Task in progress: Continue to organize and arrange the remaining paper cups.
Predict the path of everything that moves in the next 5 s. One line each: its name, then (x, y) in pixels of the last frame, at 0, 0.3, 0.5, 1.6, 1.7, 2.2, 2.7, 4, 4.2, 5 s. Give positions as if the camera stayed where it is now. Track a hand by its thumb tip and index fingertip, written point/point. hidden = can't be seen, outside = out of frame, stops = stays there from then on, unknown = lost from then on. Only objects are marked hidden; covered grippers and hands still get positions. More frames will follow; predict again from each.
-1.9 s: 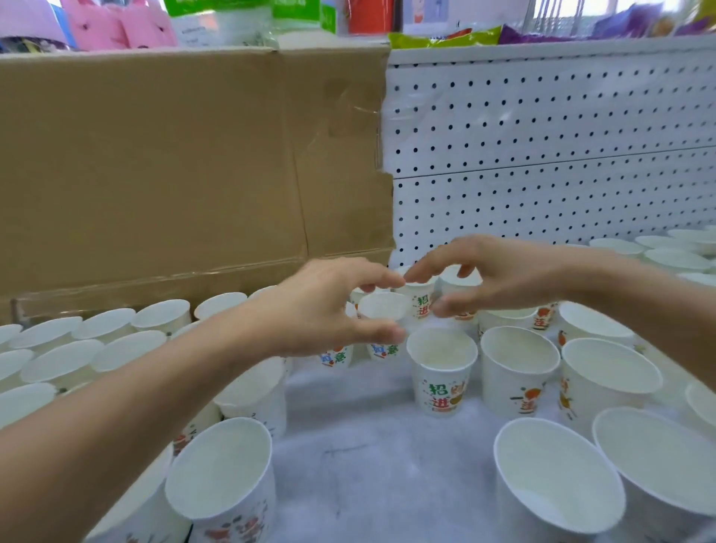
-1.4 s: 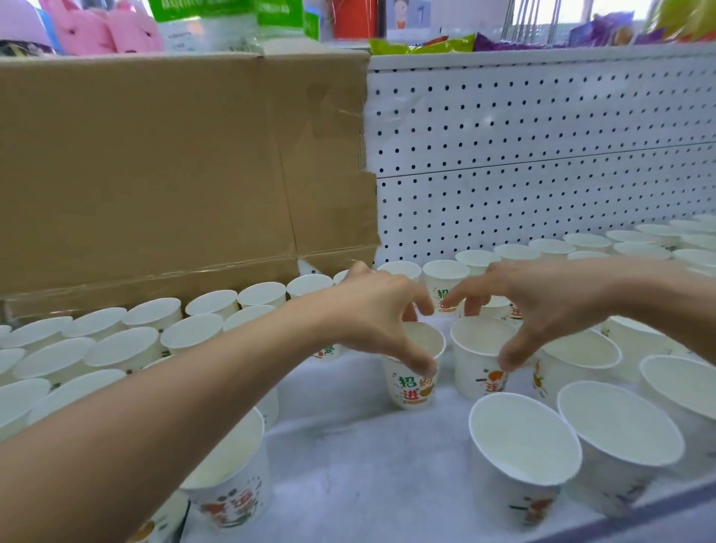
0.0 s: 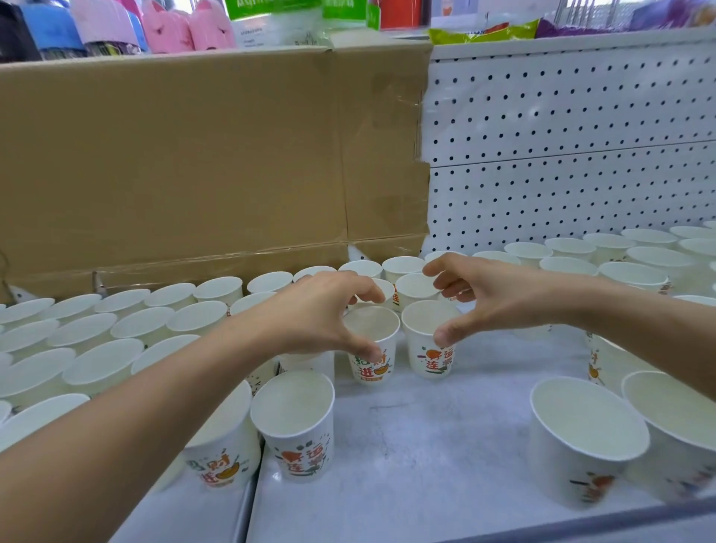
white paper cup with orange fruit and red lettering: (584, 442) (584, 442) (584, 442) (395, 417) (389, 416) (394, 420) (426, 404) stops
white paper cup with orange fruit and blue lettering: (671, 434) (671, 434) (671, 434) (466, 404) (464, 404) (462, 401) (471, 395) stops
white paper cup with orange fruit and red lettering: hidden hidden hidden (547, 299) (547, 299) (547, 299) (547, 299) (517, 297) (505, 293) (488, 291)
white paper cup with orange fruit and red lettering: hidden hidden hidden (582, 283) (582, 283) (582, 283) (582, 283) (559, 283) (539, 285) (530, 285)
left hand: (387, 356)/(389, 298) (428, 346)/(423, 286) (590, 420)/(547, 318) (430, 434)/(402, 337) (420, 436)/(399, 339) (440, 434)/(407, 326) (498, 264)/(493, 249) (513, 300)/(516, 261) (499, 292)/(502, 249) (495, 285)/(473, 258)
right hand: (432, 344)/(421, 272) (463, 318)/(444, 273) (591, 341)/(552, 291) (461, 433)/(439, 319) (455, 432)/(435, 319) (454, 429)/(436, 317) (577, 237)/(567, 235) (565, 283)/(564, 284) (559, 277)/(549, 283) (535, 284)/(529, 282)

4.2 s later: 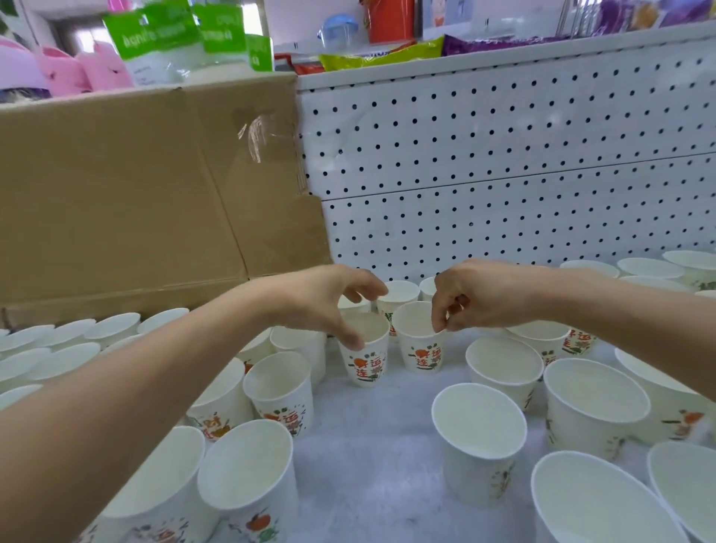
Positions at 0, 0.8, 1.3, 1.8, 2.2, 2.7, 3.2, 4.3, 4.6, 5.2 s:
white paper cup with orange fruit and red lettering: (365, 348) (358, 343) (353, 335) stops
white paper cup with orange fruit and red lettering: (420, 336) (411, 335) (412, 322) stops
white paper cup with green and red lettering: (478, 441) (478, 441) (482, 447) (367, 392) (365, 390) (365, 390) (361, 394) (349, 385) (351, 373) (351, 373)
white paper cup with orange fruit and blue lettering: (503, 371) (503, 371) (508, 369) (446, 380) (439, 385) (436, 386) (423, 382) (414, 382) (421, 371) (421, 371)
white paper cup with orange fruit and red lettering: (604, 504) (604, 504) (604, 504) (604, 504) (604, 504) (604, 504) (604, 504) (604, 504) (604, 504) outside
white paper cup with orange fruit and blue lettering: (686, 493) (686, 493) (686, 493) (686, 493) (686, 493) (686, 493) (686, 493) (686, 493) (686, 493) (693, 540)
left hand: (366, 345)/(386, 292) (369, 336)/(361, 301) (515, 479)/(497, 368) (369, 402)/(391, 342) (369, 347)/(360, 328) (352, 338)/(359, 336) (402, 383)/(372, 337) (371, 381)/(362, 360) (547, 496)/(504, 362) outside/(560, 455)
right hand: (446, 326)/(434, 333) (415, 335)/(413, 331) (528, 402)/(457, 338) (430, 378)/(425, 331) (423, 380)/(415, 320) (432, 389)/(424, 338) (415, 387)/(409, 329) (412, 372)/(410, 321) (488, 402)/(465, 346) outside/(691, 527)

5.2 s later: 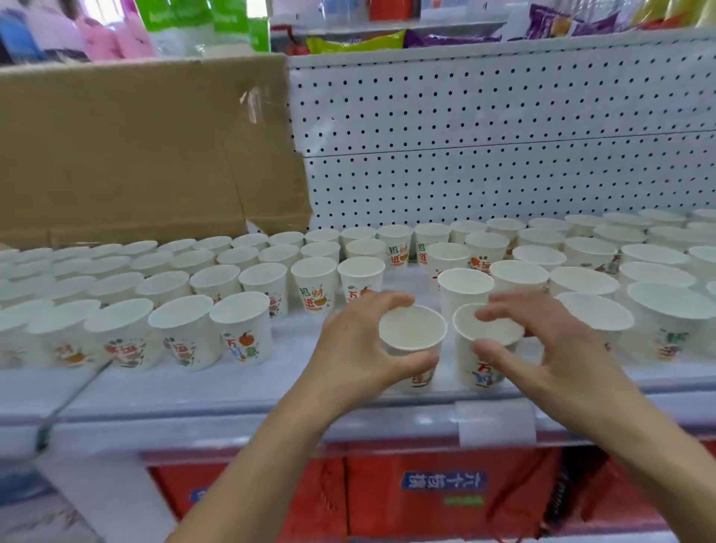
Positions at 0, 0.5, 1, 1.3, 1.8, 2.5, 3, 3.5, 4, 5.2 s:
white paper cup with orange fruit and blue lettering: (243, 326) (243, 326) (243, 326) (249, 327) (279, 336) (279, 336) (279, 336) (279, 336) (279, 336) hidden
white paper cup with orange fruit and red lettering: (411, 346) (309, 322) (289, 322) (289, 322) (298, 321) (355, 313) (355, 313) (355, 313) (355, 313) hidden
white paper cup with orange fruit and blue lettering: (486, 345) (371, 319) (356, 319) (362, 319) (363, 319) (353, 317) stops
white paper cup with orange fruit and red lettering: (449, 260) (449, 260) (449, 260) (449, 260) (449, 260) (449, 260) (449, 260) (449, 260) (409, 260) hidden
white paper cup with orange fruit and red lettering: (487, 250) (487, 250) (487, 250) (487, 250) (487, 250) (487, 250) (487, 250) (486, 246) (457, 253) (415, 245)
white paper cup with green and red lettering: (465, 289) (465, 289) (465, 289) (465, 289) (465, 289) (465, 289) (465, 289) (465, 289) (465, 289) (430, 280)
white paper cup with orange fruit and red lettering: (518, 279) (518, 279) (518, 279) (518, 279) (518, 279) (518, 279) (518, 279) (518, 279) (518, 279) (479, 277)
left hand: (439, 355)/(416, 295) (321, 330)/(325, 279) (270, 334)/(273, 265) (253, 332)/(255, 321) (292, 322)/(298, 284) (362, 217)/(368, 217) (376, 234)/(363, 250) (415, 228)/(418, 222) (408, 248)/(413, 246) (440, 283)/(440, 246)
right hand: (467, 346)/(471, 323) (370, 328)/(369, 320) (350, 325)/(353, 290) (344, 331)/(357, 271) (344, 330)/(365, 265) (468, 219)/(461, 216) (468, 221)/(458, 218) (469, 230)/(462, 227) (466, 253)/(461, 252) (470, 282)/(450, 243)

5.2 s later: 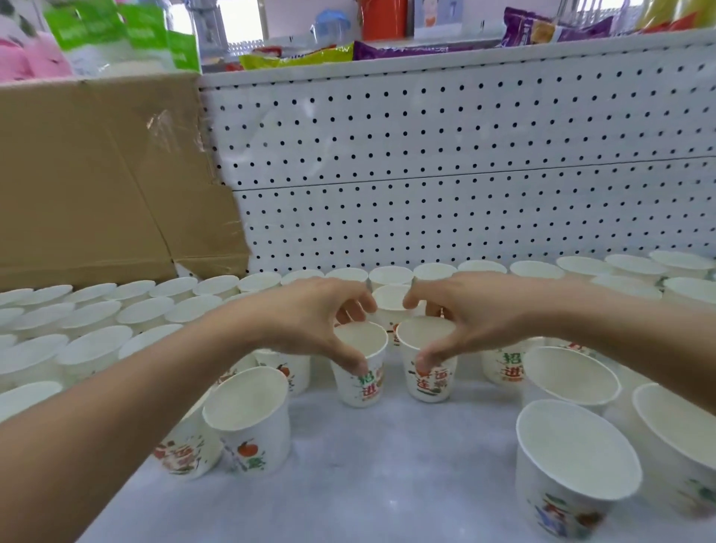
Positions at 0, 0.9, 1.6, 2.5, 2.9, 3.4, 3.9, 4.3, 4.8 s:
white paper cup with green and red lettering: (360, 362) (341, 357) (339, 382) (339, 382) hidden hidden hidden hidden hidden
white paper cup with orange fruit and red lettering: (428, 358) (401, 356) (338, 353) (338, 353) (338, 353) (338, 353) (338, 353) hidden hidden
white paper cup with orange fruit and blue lettering: (573, 470) (573, 470) (557, 453) (353, 411) (342, 421) (337, 409) (336, 411) (329, 427) (329, 427)
white paper cup with green and red lettering: (677, 448) (677, 448) (684, 448) (436, 424) (437, 425) (425, 411) (413, 408) (401, 417) (401, 417)
white paper cup with green and red lettering: (568, 381) (568, 381) (568, 381) (568, 381) (568, 381) (568, 381) (568, 381) (568, 381) (521, 425)
white paper cup with orange fruit and red lettering: hidden hidden hidden (681, 415) (681, 415) (681, 415) (681, 415) (677, 403) (613, 427)
left hand: (371, 369)/(381, 310) (335, 345)/(339, 342) outside/(564, 363) (392, 444)/(355, 355) (372, 450)/(356, 349) (354, 424)/(337, 353) (360, 421)/(344, 341) (578, 398)/(592, 350) (527, 422)/(534, 410)
right hand: (413, 367)/(398, 304) (385, 359)/(391, 309) (678, 463)/(706, 370) (392, 440)/(414, 340) (418, 446)/(421, 338) (400, 415)/(420, 338) (379, 418)/(429, 338) (672, 382)/(664, 339) (666, 433)/(665, 443)

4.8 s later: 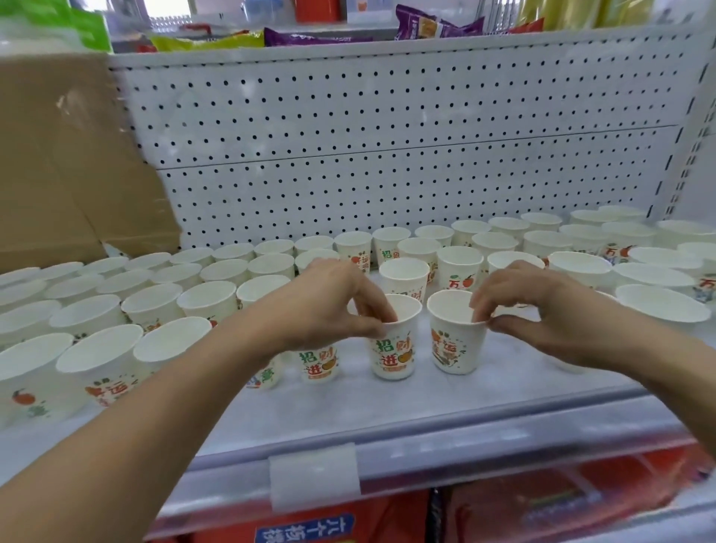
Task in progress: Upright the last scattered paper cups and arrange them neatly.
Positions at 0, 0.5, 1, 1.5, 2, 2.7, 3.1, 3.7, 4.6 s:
white paper cup with green and red lettering: (393, 336) (381, 337) (378, 337) (371, 326) stops
white paper cup with orange fruit and red lettering: (456, 330) (452, 331) (435, 334) (390, 349) stops
white paper cup with green and red lettering: (404, 279) (404, 279) (404, 279) (404, 279) (412, 270) (372, 248) (396, 217) stops
white paper cup with green and red lettering: (418, 253) (418, 253) (418, 253) (418, 253) (420, 259) (405, 263) (407, 256) stops
white paper cup with orange fruit and blue lettering: (460, 269) (460, 269) (460, 269) (460, 269) (460, 269) (460, 269) (460, 269) (388, 285) (372, 283)
white paper cup with orange fruit and red lettering: (515, 266) (515, 266) (515, 266) (515, 266) (515, 266) (515, 266) (515, 266) (436, 276) (420, 280)
left hand: (389, 328)/(397, 321) (405, 322)/(389, 272) (412, 327)/(393, 278) (386, 236)/(392, 234) (402, 283)/(405, 278) (362, 267)/(365, 261) (447, 243)/(452, 234) (388, 278)/(391, 275) (380, 289)/(385, 274)
right hand: (486, 328)/(477, 330) (456, 351)/(433, 280) (441, 344)/(421, 274) (447, 228)/(439, 230) (423, 257)/(422, 254) (405, 261)/(401, 261) (473, 244)/(481, 242) (442, 276)/(445, 282) (419, 277)/(415, 273)

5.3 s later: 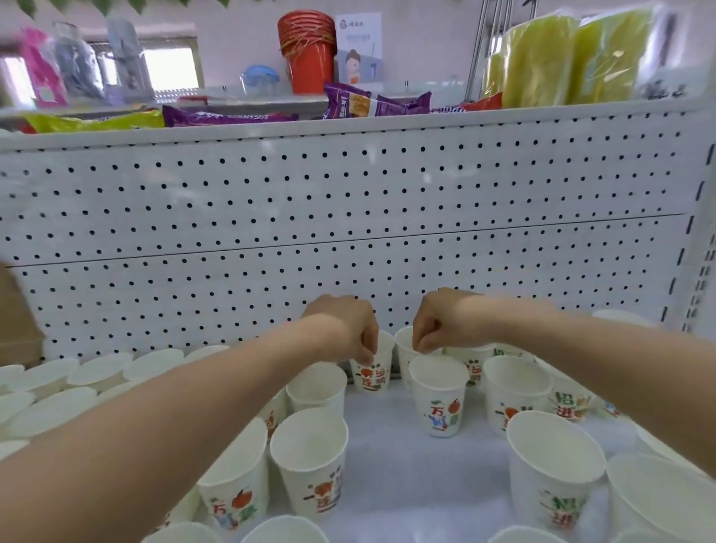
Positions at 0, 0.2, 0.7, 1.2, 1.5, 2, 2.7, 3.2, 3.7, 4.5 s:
white paper cup with orange fruit and red lettering: (371, 360) (372, 364) (429, 346) (429, 346) hidden hidden hidden hidden hidden hidden
white paper cup with orange fruit and blue lettering: (439, 394) (439, 394) (425, 405) (382, 407) (400, 420) (400, 420) (400, 420) hidden hidden hidden
white paper cup with orange fruit and red lettering: (516, 392) (516, 392) (500, 398) (432, 397) (447, 400) (447, 400) (447, 400) (447, 400) hidden hidden
white paper cup with orange fruit and blue lettering: (528, 535) (528, 535) (528, 535) (528, 535) (528, 535) outside (396, 475) (404, 508) stops
white paper cup with green and red lettering: (553, 468) (553, 468) (553, 468) (553, 468) (553, 468) (557, 470) (482, 475) (496, 502) stops
white paper cup with orange fruit and blue lettering: (662, 498) (662, 498) (662, 498) (662, 498) (662, 498) (662, 498) (662, 498) (662, 498) (656, 542) outside
left hand: (372, 359)/(373, 350) (397, 346)/(393, 335) (419, 394)/(428, 391) (371, 405)/(383, 396) (427, 402)/(433, 357) outside/(577, 531) (421, 485)/(404, 400) (536, 506)/(483, 399) outside/(592, 495) outside/(392, 437)
right hand: (418, 348)/(413, 350) (424, 332)/(419, 335) (484, 400)/(507, 405) (422, 400)/(430, 401) (464, 398)/(443, 375) (561, 502)/(494, 410) (463, 466)/(439, 389) (530, 442)/(499, 373) (636, 529)/(593, 425) outside/(480, 440)

